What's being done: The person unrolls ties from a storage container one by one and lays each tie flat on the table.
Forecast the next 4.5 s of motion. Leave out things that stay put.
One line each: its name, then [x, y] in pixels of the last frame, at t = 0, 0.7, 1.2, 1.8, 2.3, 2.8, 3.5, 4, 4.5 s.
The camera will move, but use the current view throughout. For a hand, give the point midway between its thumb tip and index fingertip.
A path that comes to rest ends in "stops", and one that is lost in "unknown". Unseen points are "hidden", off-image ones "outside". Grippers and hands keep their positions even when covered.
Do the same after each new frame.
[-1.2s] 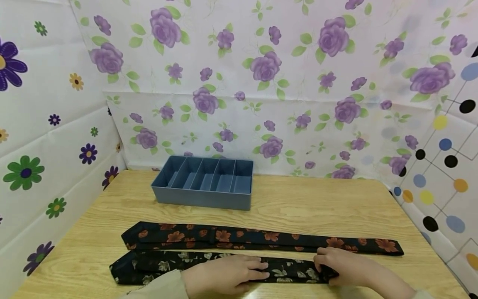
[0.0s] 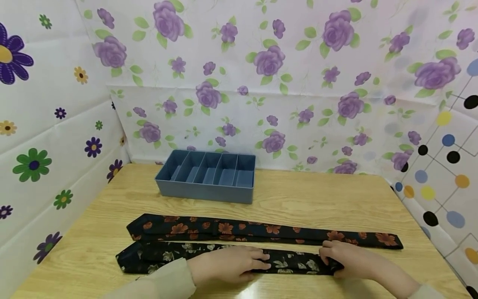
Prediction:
black tie with pale floral pattern: [228, 253] [231, 253] [231, 253] [232, 253] [235, 253] [237, 253] [239, 254] [241, 253] [243, 254]
left hand: [260, 269] [268, 271] [271, 274] [284, 273] [288, 272] stops
right hand: [323, 268] [327, 270] [332, 268] [334, 271] [339, 268] [344, 268] [352, 269] [359, 271] [364, 271]

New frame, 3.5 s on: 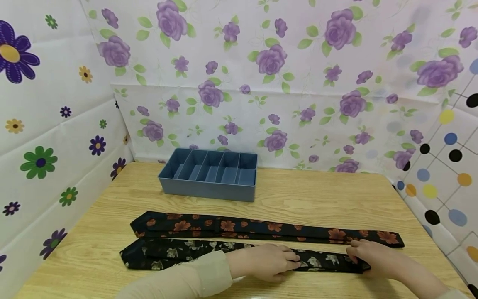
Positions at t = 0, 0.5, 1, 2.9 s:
black tie with pale floral pattern: [240, 251] [243, 251] [245, 252] [259, 254]
right hand: [354, 267] [360, 269] [365, 269] [394, 271]

